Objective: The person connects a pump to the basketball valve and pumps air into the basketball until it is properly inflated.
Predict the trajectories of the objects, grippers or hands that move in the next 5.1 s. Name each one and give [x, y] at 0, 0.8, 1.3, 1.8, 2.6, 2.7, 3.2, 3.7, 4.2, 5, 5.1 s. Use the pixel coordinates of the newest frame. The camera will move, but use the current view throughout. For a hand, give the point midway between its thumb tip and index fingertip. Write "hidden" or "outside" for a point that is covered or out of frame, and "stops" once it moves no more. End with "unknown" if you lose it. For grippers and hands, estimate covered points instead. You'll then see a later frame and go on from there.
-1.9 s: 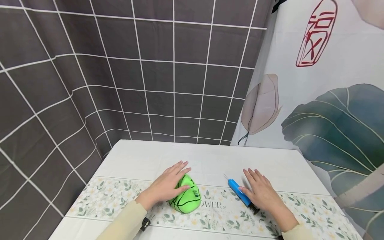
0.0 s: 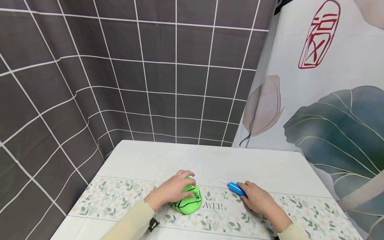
small green basketball: [187, 197] [187, 199] [188, 201] [189, 202] [189, 204] [188, 205] [182, 207] [187, 208] [189, 211] stops
blue hand pump with black plunger: [243, 193] [240, 194] [240, 198] [239, 204] [235, 209] [235, 208] [233, 204] [234, 200] [232, 194] [230, 192] [229, 192]
left hand: [197, 193] [199, 194] [204, 202] [206, 204] [206, 203] [205, 202] [199, 203] [203, 193] [202, 194] [203, 196] [203, 197]
right hand: [242, 192] [239, 193] [239, 197] [237, 204] [231, 208] [231, 208] [229, 205] [230, 201] [232, 195] stops

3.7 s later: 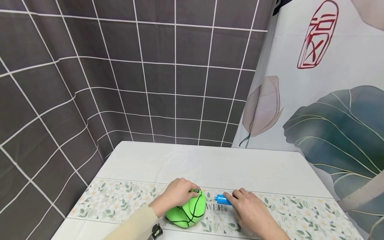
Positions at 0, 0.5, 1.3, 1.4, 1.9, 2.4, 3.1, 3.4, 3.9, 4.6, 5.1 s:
small green basketball: [187, 209] [190, 212] [190, 214] stops
blue hand pump with black plunger: [234, 201] [233, 195] [230, 193] [229, 193] [227, 194] [228, 195] [228, 197] [227, 197] [227, 197] [228, 196] [225, 196]
left hand: [203, 194] [202, 194] [203, 197] [203, 198] [203, 199] [204, 199] [205, 200] [205, 201] [205, 200] [205, 202] [205, 203]
right hand: [231, 202] [232, 196] [232, 194] [230, 194] [226, 195] [226, 197] [226, 199] [224, 200] stops

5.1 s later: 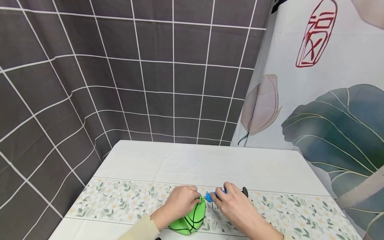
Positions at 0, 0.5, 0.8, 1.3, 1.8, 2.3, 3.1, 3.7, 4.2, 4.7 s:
small green basketball: [188, 215] [187, 216] [187, 217] [186, 217] [186, 217] [174, 200] [165, 190] stops
blue hand pump with black plunger: [223, 195] [221, 196] [222, 196] [221, 197] [219, 199] [214, 200] [202, 188] stops
left hand: [204, 202] [203, 202] [202, 204] [200, 206] [201, 207] [192, 199] [206, 191] stops
right hand: [220, 197] [218, 197] [219, 199] [218, 199] [215, 201] [210, 201] [217, 190] [234, 185] [244, 183] [220, 184]

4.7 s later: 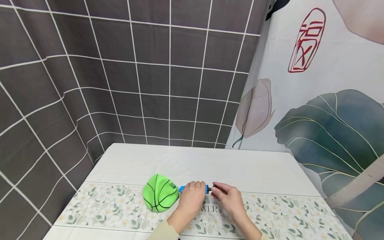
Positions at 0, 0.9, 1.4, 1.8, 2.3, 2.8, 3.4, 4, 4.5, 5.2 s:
right hand: [216, 187] [241, 185] [218, 187] [226, 186] [240, 185] [218, 188] [240, 186] [225, 185] [220, 190] [242, 187]

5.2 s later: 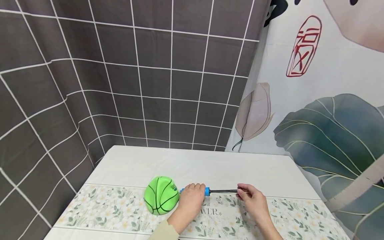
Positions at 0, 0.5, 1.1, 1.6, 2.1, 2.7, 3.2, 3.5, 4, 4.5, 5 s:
right hand: [242, 189] [222, 191] [227, 193] [243, 192] [227, 192] [226, 193] [244, 192] [236, 192] [219, 193] [231, 193] [244, 193]

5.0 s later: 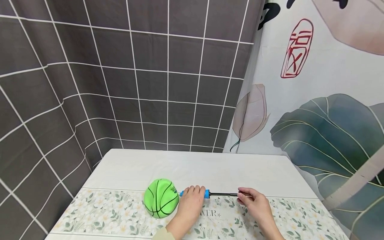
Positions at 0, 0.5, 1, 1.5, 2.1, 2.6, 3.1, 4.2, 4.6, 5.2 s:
right hand: [242, 193] [219, 192] [233, 193] [241, 192] [218, 196] [233, 194] [242, 193] [235, 194] [244, 194] [220, 194]

